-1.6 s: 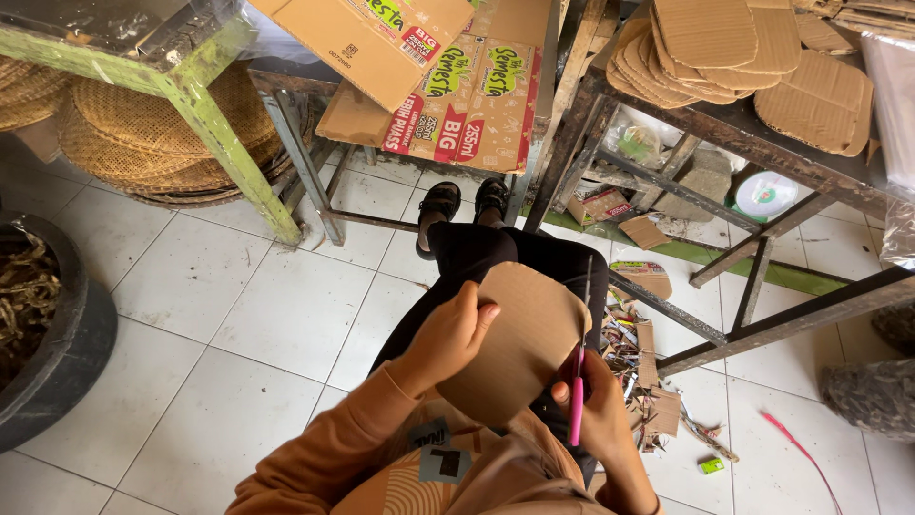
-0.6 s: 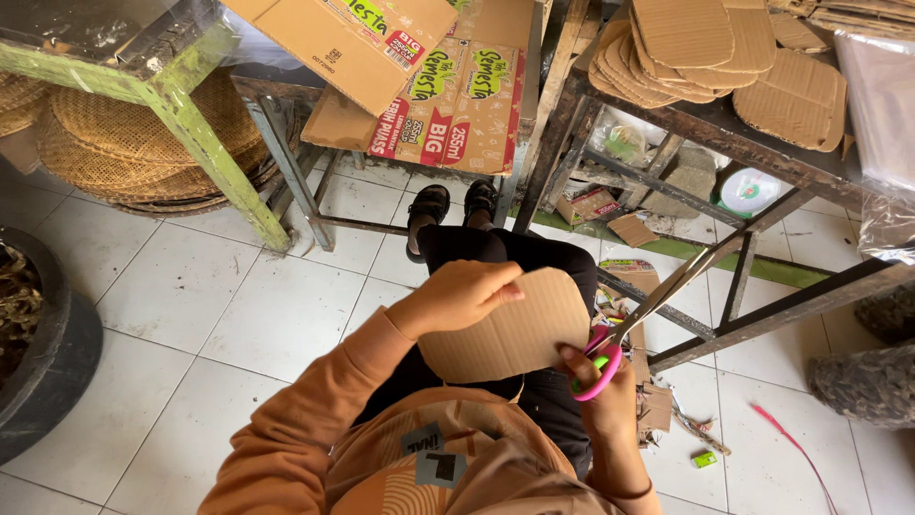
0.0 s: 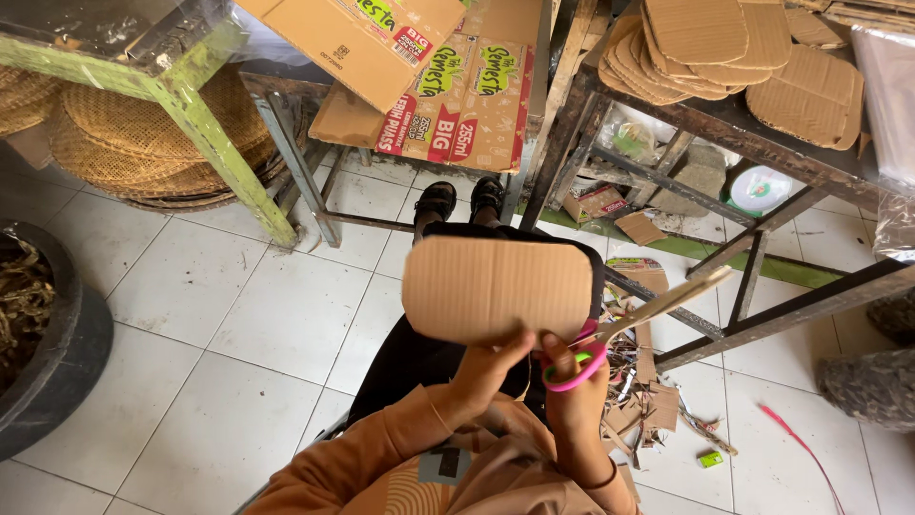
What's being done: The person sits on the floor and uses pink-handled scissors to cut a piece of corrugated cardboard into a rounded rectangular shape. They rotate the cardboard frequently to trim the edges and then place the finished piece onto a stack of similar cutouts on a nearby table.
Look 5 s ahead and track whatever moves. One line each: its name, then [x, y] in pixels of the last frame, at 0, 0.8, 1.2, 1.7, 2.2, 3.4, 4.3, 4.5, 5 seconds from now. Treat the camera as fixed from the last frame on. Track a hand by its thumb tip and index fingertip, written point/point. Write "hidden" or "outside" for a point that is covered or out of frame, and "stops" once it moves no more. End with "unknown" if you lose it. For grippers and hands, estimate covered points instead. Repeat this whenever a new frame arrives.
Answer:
pink-handled scissors: [608, 332] [550, 347] [562, 346] [571, 356] [573, 363] [640, 341] [690, 368] [687, 371] [646, 323]
rounded cardboard cutout: [496, 292] [456, 284] [467, 297] [478, 293] [474, 286] [497, 265] [667, 35] [669, 34] [670, 12]
left hand: [530, 336]/[531, 331] [496, 321]/[505, 319] [504, 334]/[512, 322] [500, 339]/[507, 336] [485, 342]/[490, 326] [484, 325]/[489, 309] [640, 47]/[634, 56] [657, 36]/[644, 49] [381, 38]/[327, 48]
right hand: [551, 338]/[553, 336] [523, 365]/[537, 373] [532, 366]/[549, 367] [543, 367]/[563, 372] [544, 379]/[566, 382] [596, 363]/[597, 346] [647, 361]/[645, 361] [644, 360]/[644, 362] [603, 325]/[608, 325]

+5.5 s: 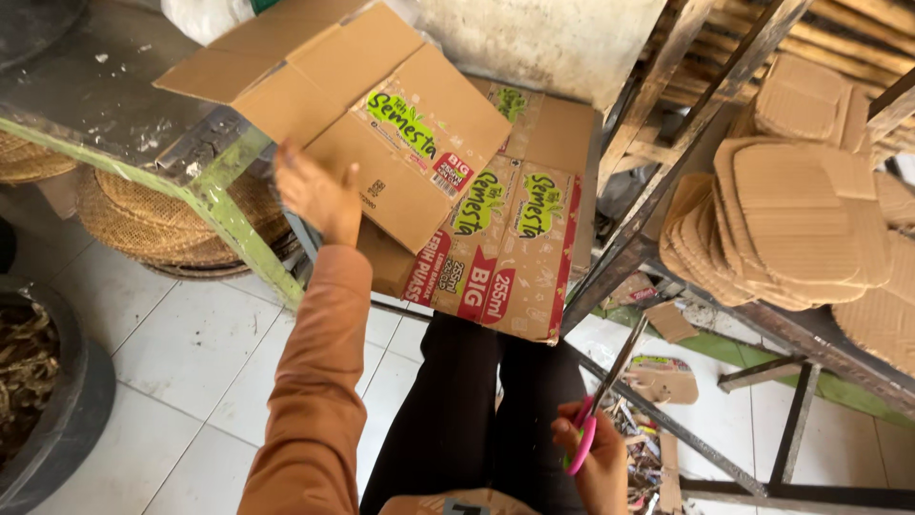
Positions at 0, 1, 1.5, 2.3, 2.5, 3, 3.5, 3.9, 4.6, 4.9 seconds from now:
pink-handled scissors: [598, 401] [501, 266] [490, 240] [498, 250] [499, 245] [509, 233] [511, 236] [508, 229] [512, 221] [507, 231]
flattened Teh Semesta cardboard box: [343, 107] [401, 105] [381, 112] [348, 146] [345, 146] [354, 149] stops
left hand: [356, 169]/[281, 147] [380, 51]/[360, 41] [347, 96]/[324, 90] [347, 175]/[346, 175] [352, 178]/[349, 178] [361, 190]/[361, 180] [363, 191]/[360, 182] [354, 191]/[358, 183] [352, 184]/[351, 176] [358, 144]/[342, 155]
right hand: [562, 424]/[563, 413] [535, 263]/[463, 285] [518, 219]/[455, 239] [515, 223]/[470, 252] [518, 221]/[476, 243] [530, 205]/[482, 225] [532, 209]/[483, 223] [538, 205]/[480, 205] [528, 185]/[489, 205] [521, 200]/[477, 212]

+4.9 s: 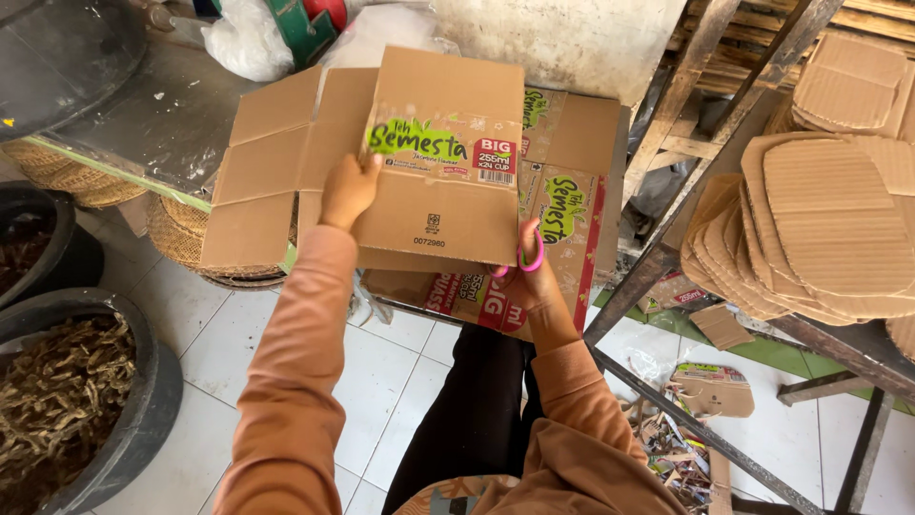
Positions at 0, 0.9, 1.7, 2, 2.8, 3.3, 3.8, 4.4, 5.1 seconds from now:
pink-handled scissors: [526, 246] [530, 221] [527, 227] [530, 219] [528, 196] [520, 182] [538, 182] [571, 209] [551, 362]
flattened Teh Semesta cardboard box: [365, 169] [358, 167] [358, 148] [354, 136] [371, 138] [358, 194] stops
rectangular cardboard panel with Semesta label: hidden hidden hidden hidden hidden [428, 114] [431, 126] [364, 83] [487, 235]
left hand: [379, 157]/[365, 168] [375, 166]/[363, 176] [376, 177]/[366, 188] [370, 166]/[359, 172] [388, 145]/[379, 152] [377, 88]/[375, 88] [367, 121]/[371, 140] [360, 173]/[340, 159] [462, 289]/[481, 265]
right hand: [540, 214]/[496, 226] [544, 193]/[477, 195] [529, 193]/[490, 204] [538, 191]/[477, 213] [531, 171]/[496, 187] [556, 177]/[503, 200] [571, 167]/[525, 185] [606, 207]/[535, 228] [520, 365]/[534, 365]

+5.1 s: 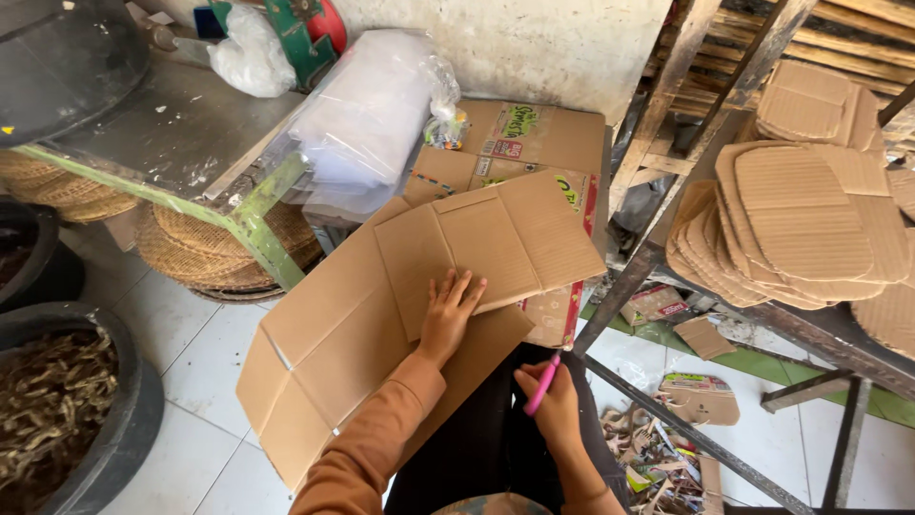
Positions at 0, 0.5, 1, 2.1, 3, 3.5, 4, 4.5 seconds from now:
pink-handled scissors: [550, 372] [549, 296] hidden [713, 438] outside outside outside outside
flattened Teh Semesta cardboard box: [350, 351] [350, 351] hidden [529, 242] stops
rectangular cardboard panel with Semesta label: [489, 250] [353, 171] [205, 247] [554, 372] [578, 372] [549, 351] [546, 361] [553, 365]
left hand: [464, 302]/[483, 279] [334, 299]/[324, 282] [266, 380]/[257, 364] [512, 457]/[507, 394] [552, 425]/[554, 421] [526, 433]/[531, 434] [517, 456]/[525, 457] [524, 462]/[530, 470]
right hand: [521, 375]/[534, 375] [511, 304]/[528, 302] unknown

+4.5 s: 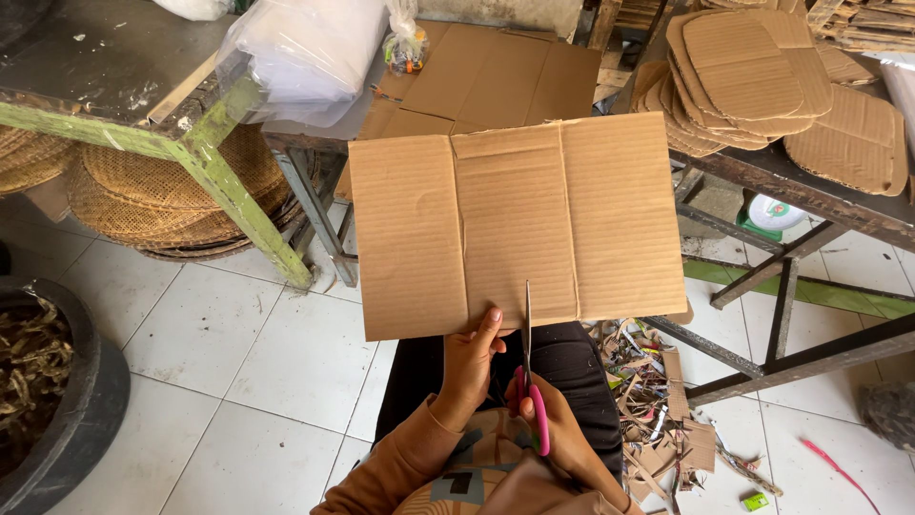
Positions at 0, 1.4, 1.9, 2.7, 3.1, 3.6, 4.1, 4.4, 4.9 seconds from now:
pink-handled scissors: [529, 379] [659, 319] [800, 62] [809, 212] [623, 314] [607, 292] [598, 301] [599, 303] [609, 301]
creased rounded cardboard cutout: hidden hidden hidden [685, 152] [569, 267] [544, 267] stops
rectangular cardboard panel with Semesta label: [515, 226] [434, 214] [427, 222] [439, 240] [455, 255] [463, 248] [471, 239] stops
left hand: [497, 310]/[503, 319] [425, 288]/[427, 284] [429, 295]/[431, 290] [431, 309]/[434, 308] [441, 317]/[444, 322] [442, 313]/[443, 317] [514, 310]/[514, 313] [514, 305]/[523, 316] [502, 307]/[516, 313]
right hand: [525, 399]/[509, 401] [651, 320]/[664, 306] [744, 97]/[841, 77] [786, 213]/[779, 205] [599, 303]/[611, 309] [572, 303]/[587, 309] [564, 310]/[579, 319] [564, 309]/[579, 319] [572, 309]/[590, 317]

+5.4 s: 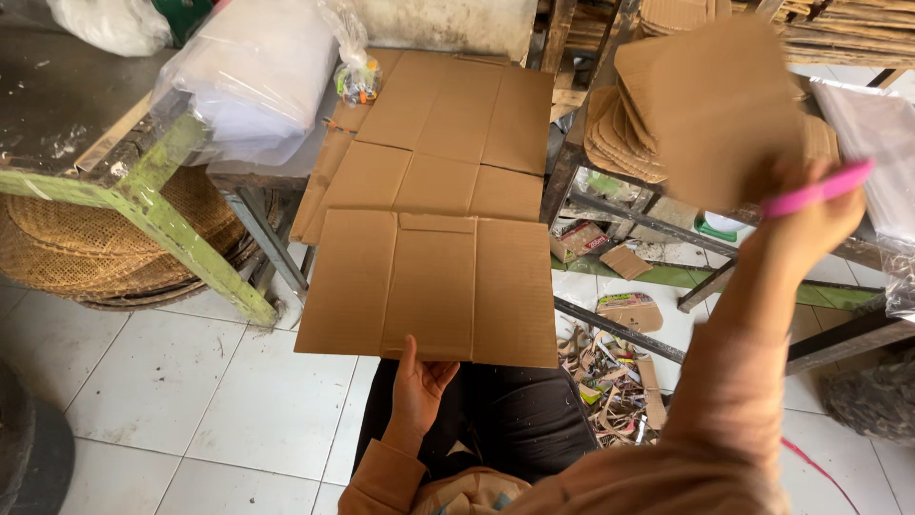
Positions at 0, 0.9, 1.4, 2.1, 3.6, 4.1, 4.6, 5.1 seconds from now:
pink-handled scissors: [822, 189] [742, 81] [765, 96] [800, 102] [597, 200] [635, 199] [821, 122] [834, 133]
rounded cardboard cutout: [639, 74] [639, 74] [676, 78] [637, 75] [492, 76] [541, 68] [626, 3] [610, 37]
creased rounded cardboard cutout: [722, 114] [744, 65] [726, 88] [740, 106] [501, 178] [539, 166] [676, 80] [690, 129]
left hand: [407, 338]/[440, 330] [562, 295]/[558, 295] [648, 87]/[622, 87] [592, 88]/[582, 88] [475, 160]/[470, 165] [509, 145]/[508, 151] [647, 58]/[620, 63] [566, 64]/[564, 75]
right hand: [806, 159]/[806, 179] [701, 118]/[748, 110] [729, 130]/[773, 122] [751, 126]/[810, 122] [544, 208]/[558, 208] [584, 198]/[599, 200] [778, 113]/[778, 126] [788, 130]/[797, 149]

